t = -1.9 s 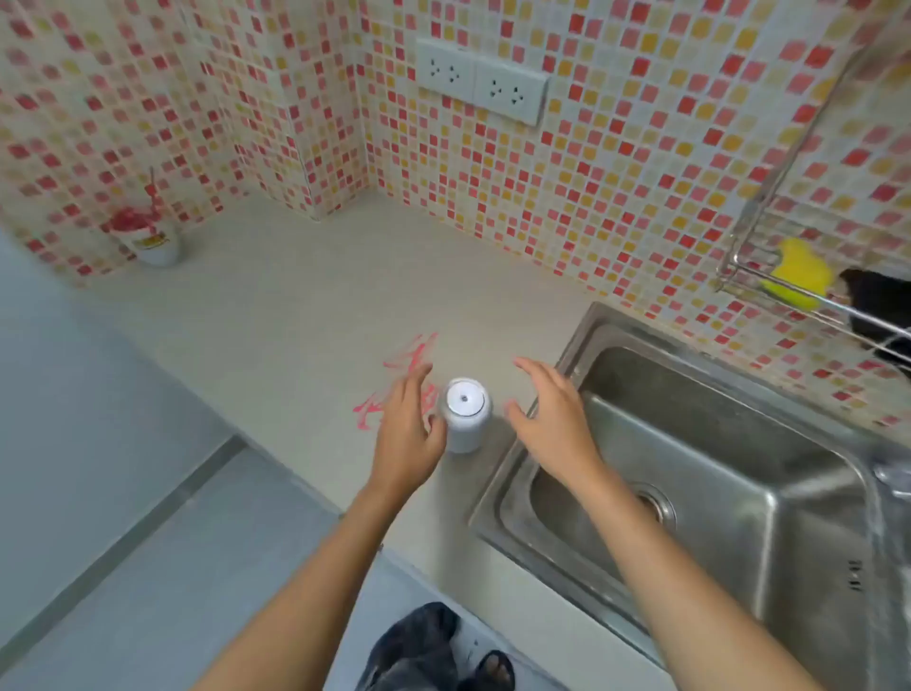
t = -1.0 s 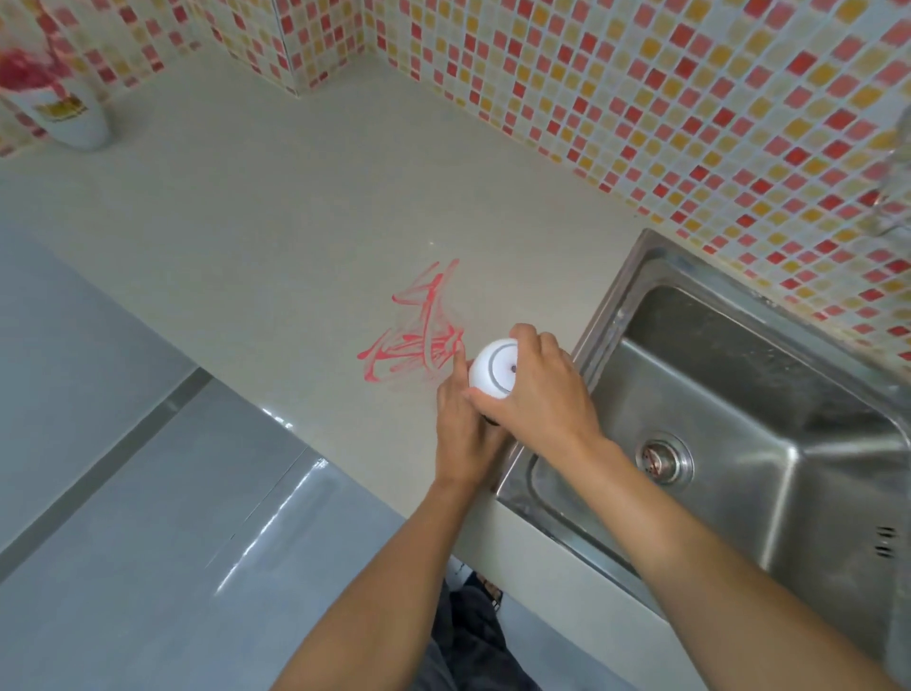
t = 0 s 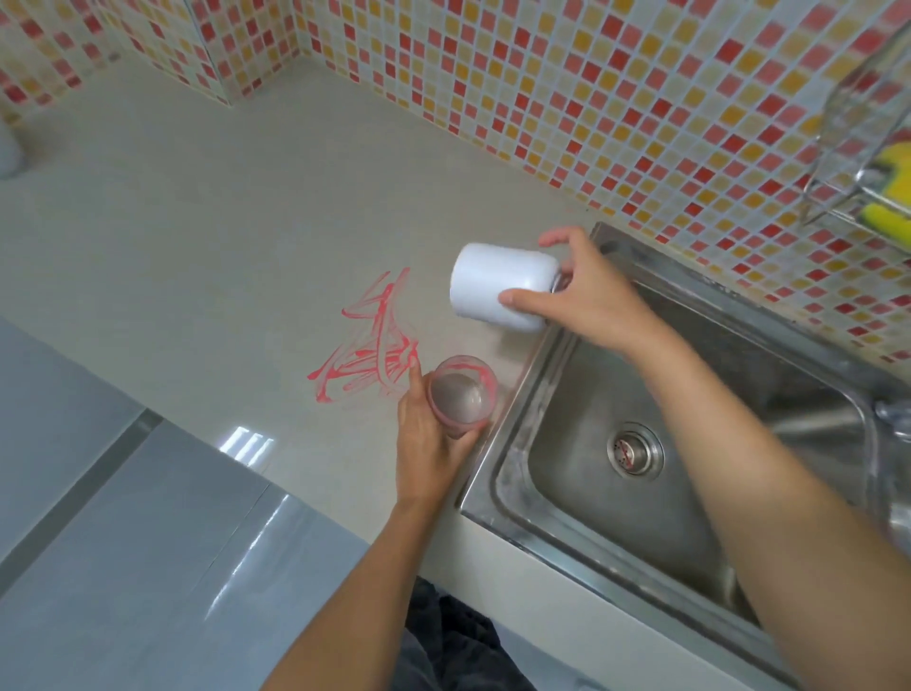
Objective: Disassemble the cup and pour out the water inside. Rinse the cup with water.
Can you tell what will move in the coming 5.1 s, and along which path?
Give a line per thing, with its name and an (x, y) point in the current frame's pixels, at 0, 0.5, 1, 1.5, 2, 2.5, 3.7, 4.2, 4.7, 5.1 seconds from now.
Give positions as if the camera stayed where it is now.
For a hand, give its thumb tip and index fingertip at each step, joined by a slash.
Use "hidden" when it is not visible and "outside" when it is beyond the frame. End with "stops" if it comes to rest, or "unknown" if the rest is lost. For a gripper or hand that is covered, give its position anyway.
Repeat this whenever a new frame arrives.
white plastic cup top: (504, 286) (476, 294) (467, 295) stops
clear plastic cup: (460, 393) (458, 391) (456, 390) (602, 456) (643, 476) (657, 464) (880, 448) outside outside outside
chrome tap lever: hidden hidden hidden outside outside outside outside outside outside (909, 423)
left hand: (496, 415)/(418, 354) (492, 413)/(441, 369) (488, 414)/(439, 362) (578, 483)/(588, 420) (607, 467)/(626, 444) (595, 445)/(655, 432) (829, 474)/(837, 408) outside outside outside
right hand: (503, 300)/(535, 246) (469, 333)/(495, 273) (516, 378)/(560, 329) (677, 545)/(717, 526) (680, 555)/(726, 538) (681, 557)/(728, 539) outside (908, 459)/(899, 409) (887, 435)/(874, 415) (901, 428)/(900, 421)

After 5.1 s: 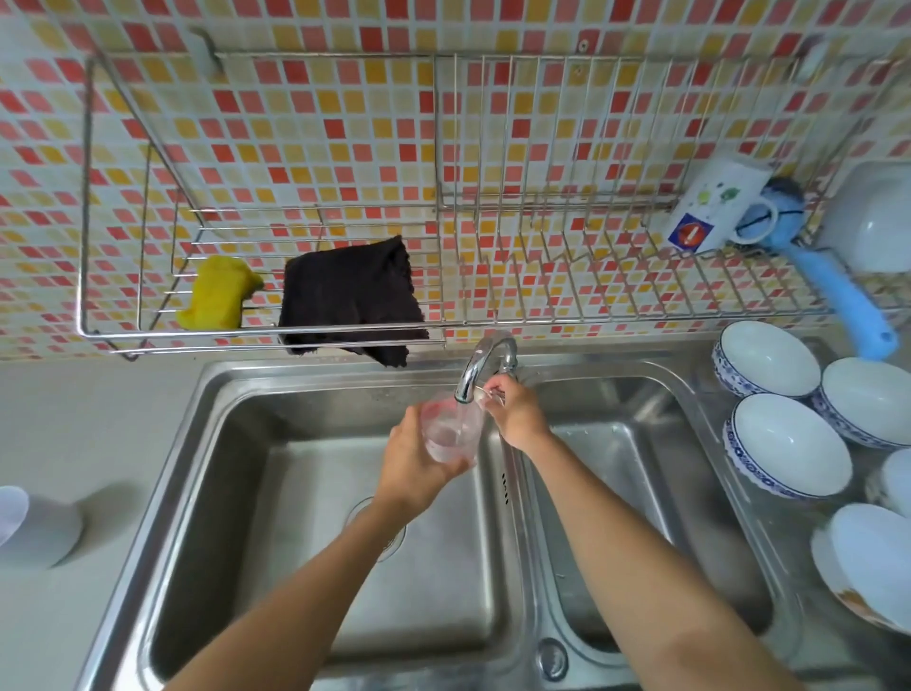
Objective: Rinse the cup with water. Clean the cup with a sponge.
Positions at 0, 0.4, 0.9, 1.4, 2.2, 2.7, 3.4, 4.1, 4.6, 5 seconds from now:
clear plastic cup: (450, 429) (456, 424) (452, 429) (452, 429) (332, 549) (292, 556) (207, 458) (178, 435) (232, 437) (230, 441)
yellow sponge: (219, 293) (219, 293) (219, 293) (219, 293) (219, 293) (219, 293) (217, 287) (254, 400) (297, 476) (290, 469)
left hand: (475, 461)/(442, 409) (486, 455)/(449, 404) (481, 458)/(443, 407) (480, 459)/(440, 408) (311, 600)/(316, 524) (250, 613)/(292, 538) (210, 491)/(180, 428) (185, 467)/(153, 393) (241, 489)/(218, 396) (233, 483)/(222, 400)
right hand: (484, 399)/(485, 392) (512, 381)/(515, 378) (526, 502)/(518, 449) (530, 515)/(518, 467) (423, 583)/(440, 530) (405, 592)/(435, 534) (150, 280)/(163, 225) (203, 430)/(183, 385) (247, 492)/(216, 476) (247, 491)/(214, 482)

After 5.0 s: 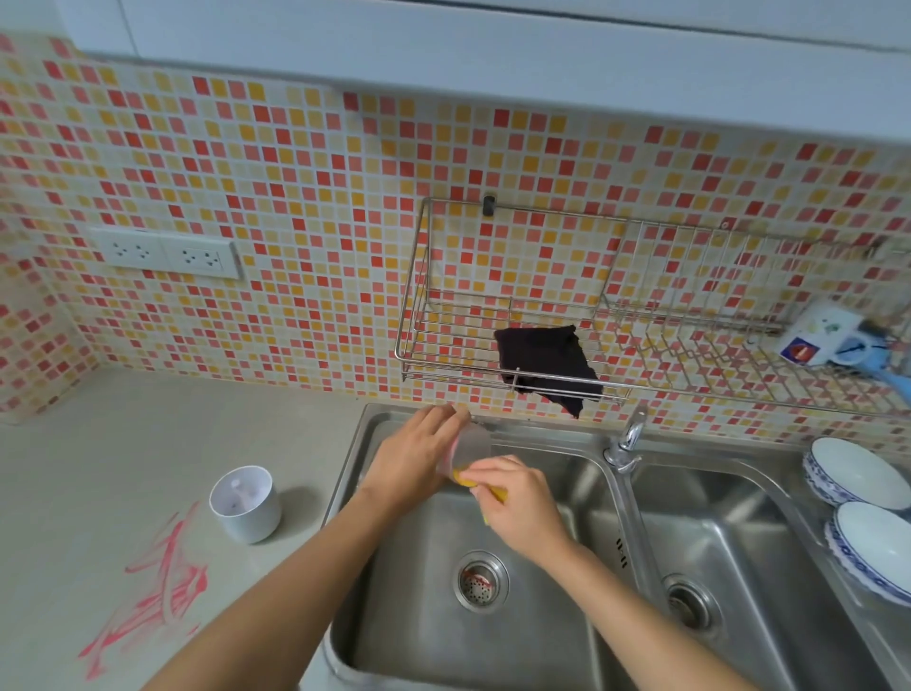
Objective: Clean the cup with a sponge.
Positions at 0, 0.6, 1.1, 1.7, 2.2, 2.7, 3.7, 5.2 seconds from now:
clear plastic cup: (465, 449) (468, 467) (467, 440) (465, 447) (467, 455) (465, 447) (461, 448) (463, 439)
yellow sponge: (481, 486) (480, 481) (484, 467) (481, 443) (479, 448) (481, 452) (469, 455) (473, 445)
left hand: (461, 481)/(466, 418) (454, 474)/(473, 424) (472, 481)/(468, 402) (470, 479)/(474, 414) (468, 482)/(480, 422) (465, 481)/(481, 414) (464, 473)/(476, 413) (480, 485)/(465, 405)
right hand: (481, 486)/(460, 475) (502, 497)/(472, 490) (484, 470)/(476, 461) (498, 468)/(478, 458) (496, 474)/(479, 465) (501, 475)/(480, 465) (476, 475)/(457, 468) (487, 471)/(468, 452)

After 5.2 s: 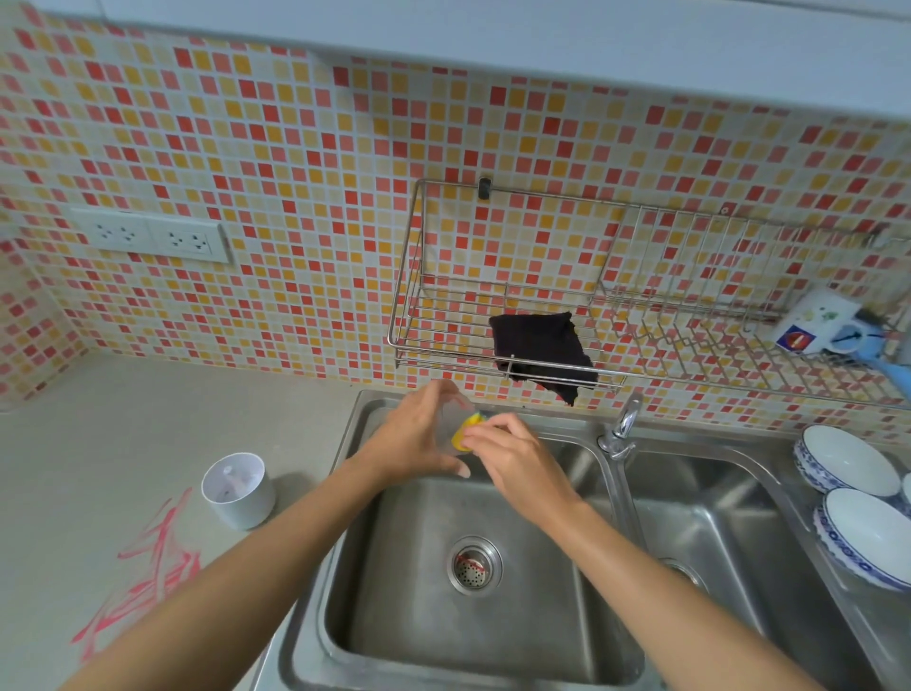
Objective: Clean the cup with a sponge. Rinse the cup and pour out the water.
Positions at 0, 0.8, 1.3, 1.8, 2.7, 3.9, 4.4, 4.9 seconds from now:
clear plastic cup: (455, 426) (447, 444) (455, 451) (453, 437) (456, 442) (398, 413) (448, 451) (579, 460)
yellow sponge: (467, 432) (471, 494) (478, 507) (472, 448) (474, 487) (448, 337) stops
left hand: (473, 472)/(458, 392) (451, 475)/(458, 413) (452, 487)/(463, 426) (463, 472)/(473, 404) (462, 475)/(469, 410) (409, 447)/(396, 382) (460, 487)/(444, 424) (593, 492)/(574, 438)
right hand: (480, 458)/(461, 439) (465, 469)/(447, 459) (472, 482)/(451, 472) (482, 470)/(468, 456) (474, 468)/(455, 455) (454, 327)/(450, 341) (552, 420)/(544, 409) (622, 477)/(629, 436)

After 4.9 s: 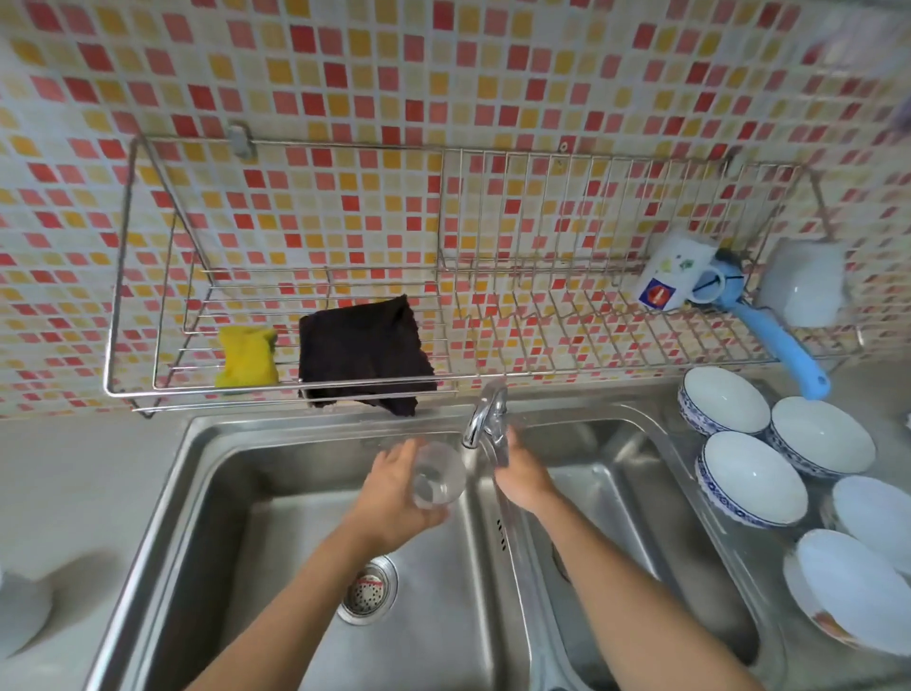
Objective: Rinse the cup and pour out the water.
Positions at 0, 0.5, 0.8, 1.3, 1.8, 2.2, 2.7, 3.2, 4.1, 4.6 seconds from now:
clear plastic cup: (434, 474) (452, 466) (455, 472) (438, 480) (453, 499) (451, 489) (455, 485) (445, 475) (281, 621) (278, 626)
left hand: (450, 512)/(429, 447) (487, 487)/(447, 438) (487, 495)/(448, 448) (472, 502)/(430, 457) (480, 523)/(444, 477) (478, 514)/(442, 464) (480, 510)/(448, 457) (472, 500)/(434, 448) (290, 668)/(275, 592) (255, 675)/(299, 611)
right hand: (499, 471)/(507, 420) (481, 455)/(472, 428) (484, 453)/(471, 433) (485, 456)/(471, 440) (485, 457)/(471, 442) (482, 439)/(481, 436) (500, 427)/(497, 429) (497, 427)/(498, 428) (366, 681)/(392, 657) (372, 679)/(396, 673)

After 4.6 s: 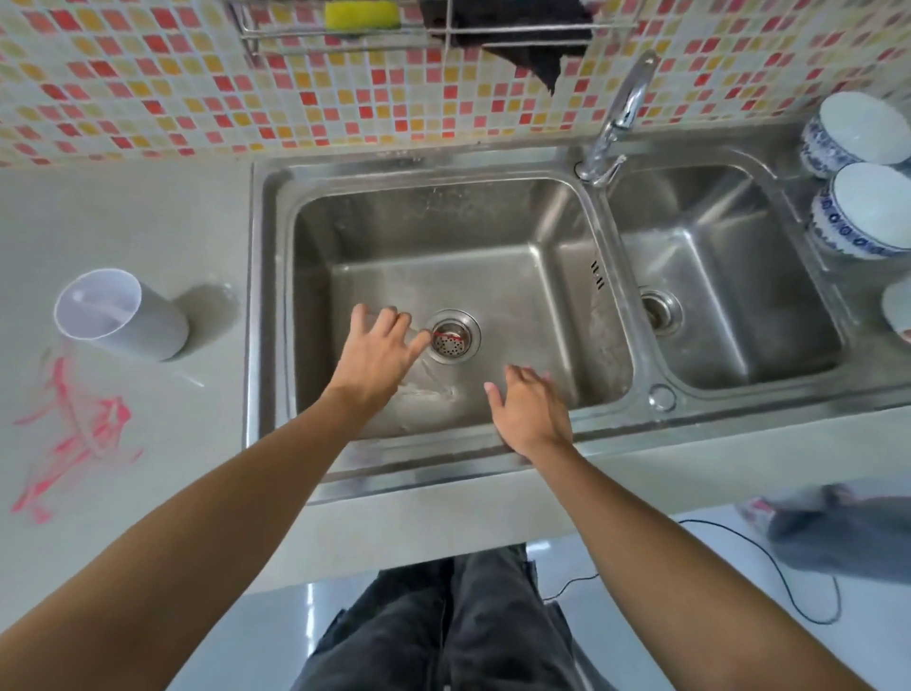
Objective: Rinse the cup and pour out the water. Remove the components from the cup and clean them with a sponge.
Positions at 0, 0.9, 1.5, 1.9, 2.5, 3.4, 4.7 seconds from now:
white plastic cup top: (121, 315) (121, 315) (121, 315) (121, 315) (142, 315) (116, 317) (116, 317)
clear plastic cup: (399, 346) (343, 344) (150, 384) (142, 403) stops
yellow sponge: (362, 16) (362, 16) (362, 16) (362, 16) (362, 16) outside (433, 137)
small white stick component: (100, 306) (100, 306) (100, 306) (100, 306) (128, 247) (190, 115) (392, 128)
left hand: (390, 378)/(421, 329) (375, 361)/(319, 311) (182, 390)/(96, 371) (25, 342)/(18, 318) (80, 319)/(89, 301) (128, 78)/(144, 86) (375, 124)/(379, 136)
right hand: (493, 382)/(509, 382) (493, 387)/(508, 362) (260, 331)/(266, 297) (115, 330)/(133, 243) (96, 341)/(96, 264) outside (429, 132)/(412, 72)

